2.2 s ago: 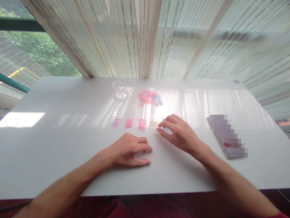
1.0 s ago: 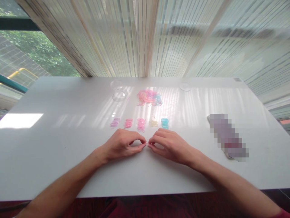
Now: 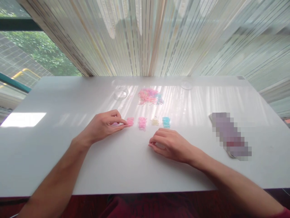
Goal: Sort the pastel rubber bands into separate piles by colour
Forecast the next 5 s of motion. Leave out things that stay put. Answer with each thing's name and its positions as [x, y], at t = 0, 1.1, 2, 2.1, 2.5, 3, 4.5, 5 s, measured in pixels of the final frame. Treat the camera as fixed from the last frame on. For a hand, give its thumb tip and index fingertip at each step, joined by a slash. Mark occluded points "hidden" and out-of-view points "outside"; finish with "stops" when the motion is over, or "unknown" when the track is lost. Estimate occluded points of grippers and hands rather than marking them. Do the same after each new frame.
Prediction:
left hand: [126, 125]/[126, 125] [125, 127]/[125, 127] [124, 120]/[124, 121] [124, 115]/[124, 117] [143, 95]/[143, 92] [133, 96]/[131, 92] [154, 102]/[160, 103] [149, 102]/[155, 94]
right hand: [151, 144]/[152, 146] [151, 145]/[152, 147] [154, 141]/[154, 144] [159, 131]/[158, 134] [176, 102]/[176, 109] stops

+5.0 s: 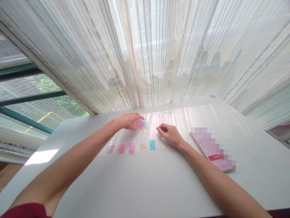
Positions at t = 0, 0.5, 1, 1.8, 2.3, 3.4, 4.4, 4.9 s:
bunch of mixed pastel rubber bands: hidden [139, 124] [139, 124] [135, 119] [134, 120] [144, 164] [139, 180] [139, 180]
left hand: [138, 128]/[143, 121] [137, 125]/[141, 124] [134, 127]/[141, 125] [131, 120]/[135, 121] [131, 120]/[135, 121] [139, 159]/[138, 163] [127, 137]/[128, 137] [129, 135]/[131, 137]

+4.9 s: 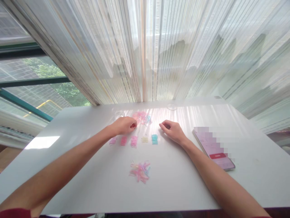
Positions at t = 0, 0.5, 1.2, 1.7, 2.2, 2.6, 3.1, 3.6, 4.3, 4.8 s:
left hand: [132, 128]/[133, 130] [135, 132]/[138, 133] [133, 128]/[133, 131] [132, 125]/[134, 126] [130, 122]/[130, 123] [129, 148]/[131, 151] [132, 144]/[136, 147] [124, 126]/[125, 130] [136, 162]/[138, 165] [135, 153]/[136, 156]

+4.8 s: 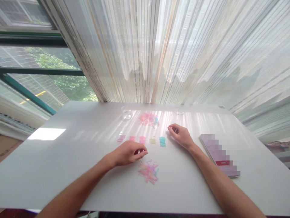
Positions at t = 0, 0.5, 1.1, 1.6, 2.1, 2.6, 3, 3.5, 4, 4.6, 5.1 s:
light purple rubber band: hidden hidden hidden hidden hidden [149, 163] [149, 158] [150, 154] stops
left hand: [144, 153]/[145, 156] [141, 161]/[146, 162] [143, 166]/[145, 166] [142, 164]/[145, 167] [143, 165]/[146, 166] [145, 165]/[146, 164] [146, 157]/[146, 158] [147, 158]/[148, 154] [147, 157]/[146, 155] [146, 155]/[147, 155] [146, 155]/[148, 154]
right hand: [168, 128]/[168, 131] [158, 159]/[154, 158] [154, 166]/[151, 168] [152, 167]/[152, 168] [155, 165]/[151, 165] [152, 162]/[151, 165] [153, 158]/[153, 161] [153, 155]/[153, 159] stops

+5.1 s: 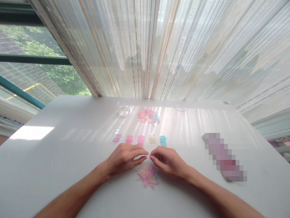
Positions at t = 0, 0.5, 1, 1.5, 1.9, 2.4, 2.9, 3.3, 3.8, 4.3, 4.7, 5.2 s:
light purple rubber band: [149, 156] [149, 156] [149, 155] [149, 155] [149, 155] [149, 156] [143, 150] [132, 141] [134, 142] [115, 136] [116, 139] [113, 142]
left hand: [145, 157]/[148, 157] [144, 156]/[146, 158] [143, 155]/[146, 157] [144, 156]/[146, 157] [145, 156]/[145, 158] [144, 156]/[145, 158] [137, 149]/[140, 152] [128, 142]/[129, 143] [130, 143]/[133, 144] [112, 136]/[110, 138] [113, 139]/[112, 140] [111, 143]/[109, 145]

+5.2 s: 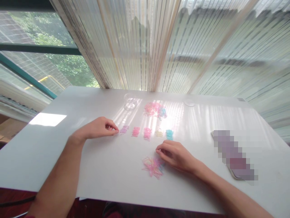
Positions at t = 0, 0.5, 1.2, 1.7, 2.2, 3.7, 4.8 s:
light purple rubber band: [120, 133] [122, 139] [125, 139] [124, 139] [124, 139] [124, 135] [123, 133]
left hand: [118, 133]/[116, 135] [121, 136]/[115, 139] [123, 137]/[120, 140] [120, 135]/[117, 137] [118, 134]/[117, 137] [120, 137]/[118, 138] [120, 135]/[123, 124]

